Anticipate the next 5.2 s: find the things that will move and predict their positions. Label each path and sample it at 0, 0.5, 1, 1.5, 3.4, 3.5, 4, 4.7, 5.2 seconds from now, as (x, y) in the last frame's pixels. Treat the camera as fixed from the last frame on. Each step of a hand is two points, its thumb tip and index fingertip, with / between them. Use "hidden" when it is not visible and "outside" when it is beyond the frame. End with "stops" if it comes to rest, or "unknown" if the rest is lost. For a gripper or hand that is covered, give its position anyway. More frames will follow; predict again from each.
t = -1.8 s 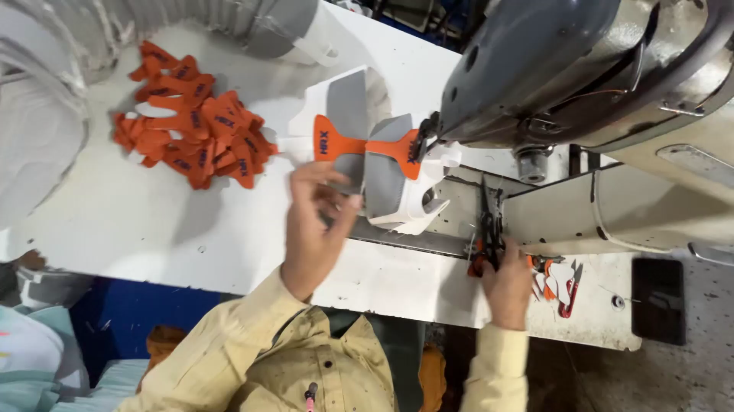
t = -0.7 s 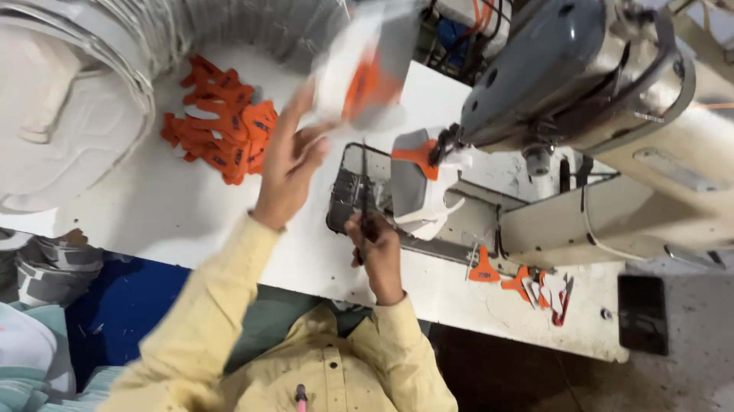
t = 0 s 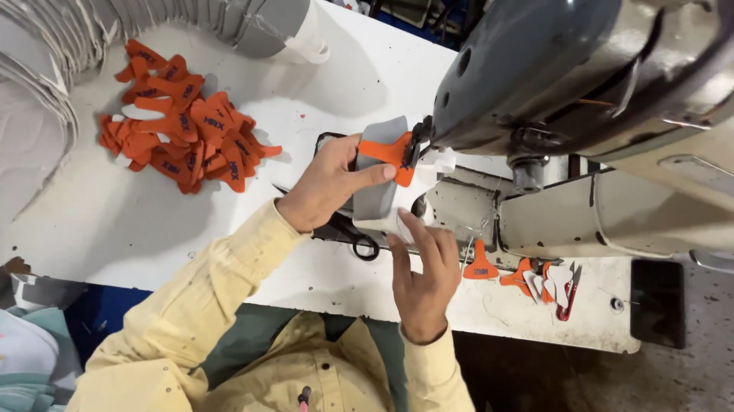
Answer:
grey and white shoe upper with orange patch: (392, 177) (383, 164) (393, 164) (395, 172) (378, 151) stops
grey and white shoe upper: hidden hidden hidden hidden hidden hidden (318, 263) (316, 252) (317, 243)
orange HRX patch: hidden hidden hidden hidden hidden hidden (199, 165) (164, 262) (329, 305)
left hand: (393, 172)/(401, 156) (386, 144)/(389, 134) (357, 140)/(359, 118) (370, 205)/(380, 182) unknown
right hand: (390, 236)/(404, 214) (416, 208)/(419, 179) (429, 203)/(432, 173) (433, 182)/(419, 175) (345, 301)/(327, 288) (317, 302)/(296, 285) (387, 319)/(396, 277) (370, 296)/(379, 253) (377, 288)/(369, 257)

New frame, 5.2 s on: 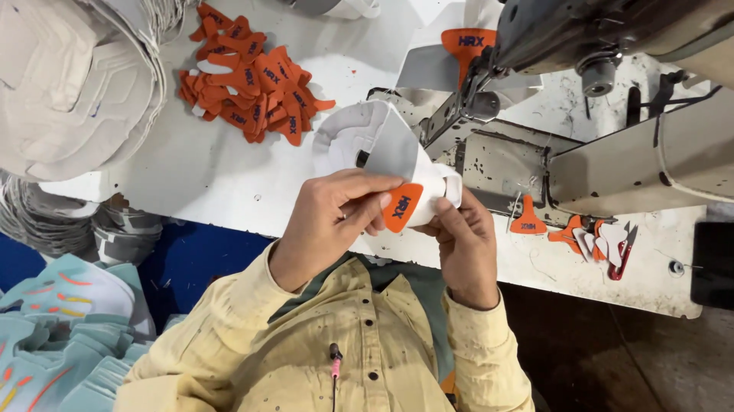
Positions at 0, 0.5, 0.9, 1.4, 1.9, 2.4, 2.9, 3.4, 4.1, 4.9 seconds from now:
grey and white shoe upper: (384, 160) (385, 163) (381, 158) (377, 158) (374, 162) (370, 187) (437, 214) (472, 134) (476, 108) (481, 101)
orange HRX patch: (398, 205) (380, 211) (397, 199) (398, 197) (398, 199) (382, 228) (414, 234) (461, 129) (469, 105) (474, 94)
left hand: (384, 200)/(398, 183) (372, 207)/(373, 188) (391, 197)/(383, 185) (392, 196)/(382, 187) (386, 202)/(367, 180) (373, 229)/(368, 202) (414, 237)/(416, 202) (455, 130)/(455, 77) (467, 102)/(459, 55) (467, 88)/(480, 35)
right hand: (439, 203)/(431, 178) (428, 207)/(427, 182) (424, 208)/(425, 183) (421, 205)/(426, 181) (409, 207)/(419, 187) (415, 246)/(424, 225) (469, 257)/(432, 227) (497, 178)/(477, 110) (518, 140)/(491, 81) (526, 138)/(504, 97)

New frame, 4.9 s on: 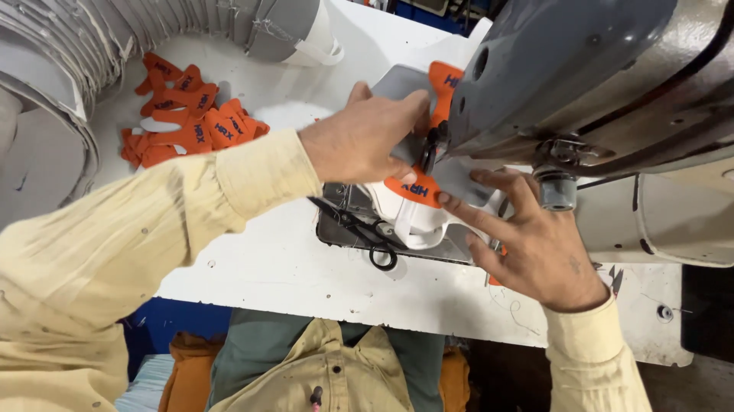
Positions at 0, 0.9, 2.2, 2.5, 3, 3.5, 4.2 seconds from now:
black scissors: (358, 227) (358, 227) (358, 227) (358, 227) (358, 227) (340, 287) (320, 265)
grey and white shoe upper with orange patch: (419, 86) (419, 86) (419, 86) (419, 86) (419, 86) (334, 141) hidden
grey and white shoe upper: (424, 192) (427, 175) (388, 176) (390, 186) (408, 209) stops
orange HRX patch: (415, 187) (413, 155) (394, 151) (393, 164) (400, 201) stops
left hand: (409, 178)/(416, 124) (418, 144)/(473, 125) (390, 155)/(389, 108) (391, 170)/(376, 122) (330, 243)/(304, 226) (293, 201)/(286, 186) (356, 247)/(337, 208)
right hand: (473, 235)/(445, 197) (420, 230)/(425, 184) (472, 207)/(443, 171) (476, 200)/(450, 171) (363, 320)/(356, 305) (344, 310)/(351, 287) (379, 293)/(381, 282)

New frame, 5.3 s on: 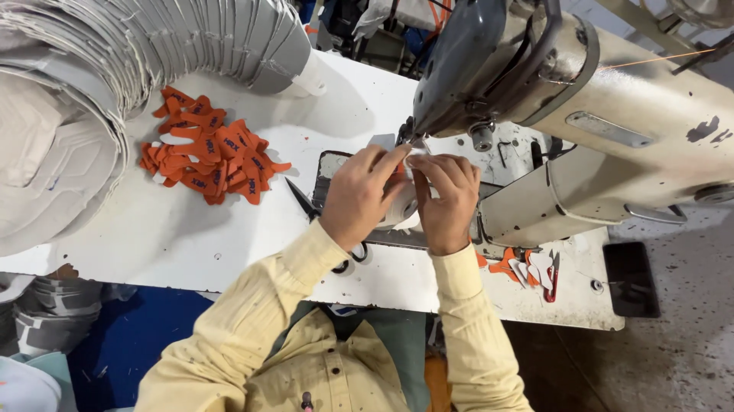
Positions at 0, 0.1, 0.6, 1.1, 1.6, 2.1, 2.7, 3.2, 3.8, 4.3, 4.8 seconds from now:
grey and white shoe upper: (401, 192) (400, 188) (399, 188) (394, 185) (395, 184) (397, 174) (396, 175) (395, 179) (398, 180) (393, 180) (396, 174)
orange HRX patch: (392, 174) (393, 174) (391, 162) (392, 162) (393, 162) (393, 162) (394, 167) (391, 168) (396, 158) (391, 171) (393, 168)
left hand: (400, 181)/(405, 147) (396, 178)/(398, 150) (389, 168)/(405, 156) (393, 170)/(397, 153) (392, 155)/(392, 147) (382, 191)/(387, 177) (395, 158)/(394, 154) (396, 183)/(372, 146) (392, 170)/(395, 156) (390, 160)/(391, 159) (396, 165)/(391, 157)
right hand: (416, 171)/(416, 159) (422, 171)/(415, 157) (420, 172)/(417, 165) (414, 173)/(405, 166) (437, 171)/(403, 163) (428, 182)/(402, 169) (438, 185)/(413, 161) (419, 170)/(418, 160) (411, 171)/(414, 155) (412, 175)/(417, 157) (399, 215)/(408, 196)

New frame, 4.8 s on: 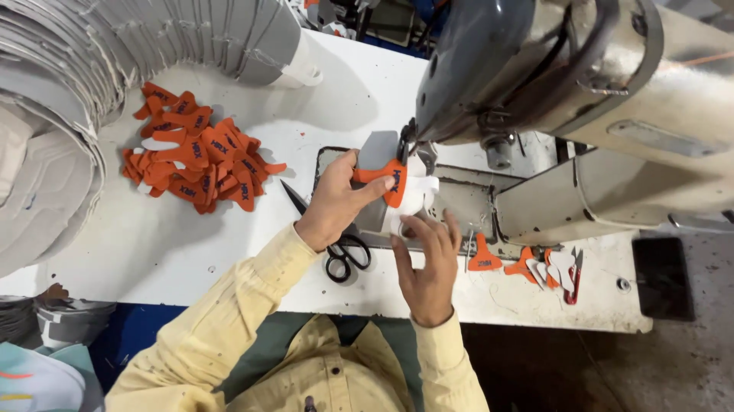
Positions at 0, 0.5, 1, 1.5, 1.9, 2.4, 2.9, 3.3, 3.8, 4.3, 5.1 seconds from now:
grey and white shoe upper: (393, 183) (385, 181) (382, 167) (381, 166) (392, 178) (399, 181) (398, 183) (394, 184) (387, 179) (387, 171) (407, 149)
orange HRX patch: (389, 181) (382, 173) (385, 149) (378, 138) (377, 146) (378, 153) (377, 158) (375, 161) (383, 180) (392, 171) (396, 147)
left hand: (390, 181)/(385, 169) (381, 171)/(384, 153) (387, 147)/(381, 140) (379, 143)/(371, 136) (346, 175)/(331, 153) (351, 165)/(354, 160) (359, 182)/(370, 155) (366, 184)/(365, 159) (366, 223)/(373, 195) (394, 217)/(394, 185) (374, 176)/(384, 158)
right hand: (395, 240)/(404, 220) (383, 243)/(394, 209) (393, 220)/(403, 186) (423, 194)/(420, 162) (428, 189)/(424, 160) (434, 190)/(428, 163) (437, 185)/(429, 164) (435, 185)/(431, 162) (430, 189)/(413, 177) (432, 164)/(422, 155) (484, 203)/(478, 188)

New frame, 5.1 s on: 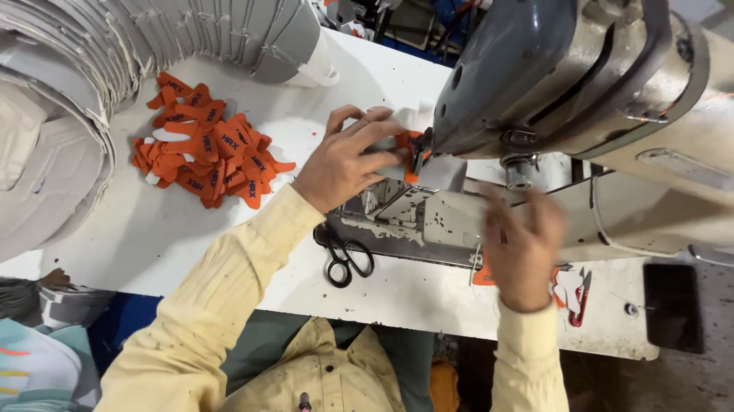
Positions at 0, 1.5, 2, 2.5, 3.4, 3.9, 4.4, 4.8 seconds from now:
orange HRX patch: (411, 151) hidden hidden (421, 127) stops
grey and white shoe upper: hidden hidden (192, 288) (369, 232) (348, 243) (343, 247) stops
left hand: (387, 179)/(398, 162) (368, 206)/(362, 168) (336, 203)/(325, 172) (334, 228)/(313, 203) (370, 288)/(356, 257) (353, 307)/(341, 293) (344, 293)/(334, 291) (352, 287)/(332, 288)
right hand: (496, 213)/(492, 198) (438, 326)/(434, 311) (600, 234)/(609, 215) (405, 291)/(422, 270) (401, 287)/(393, 270) (393, 289)/(383, 274) (390, 292)/(384, 266) (386, 288)/(385, 266)

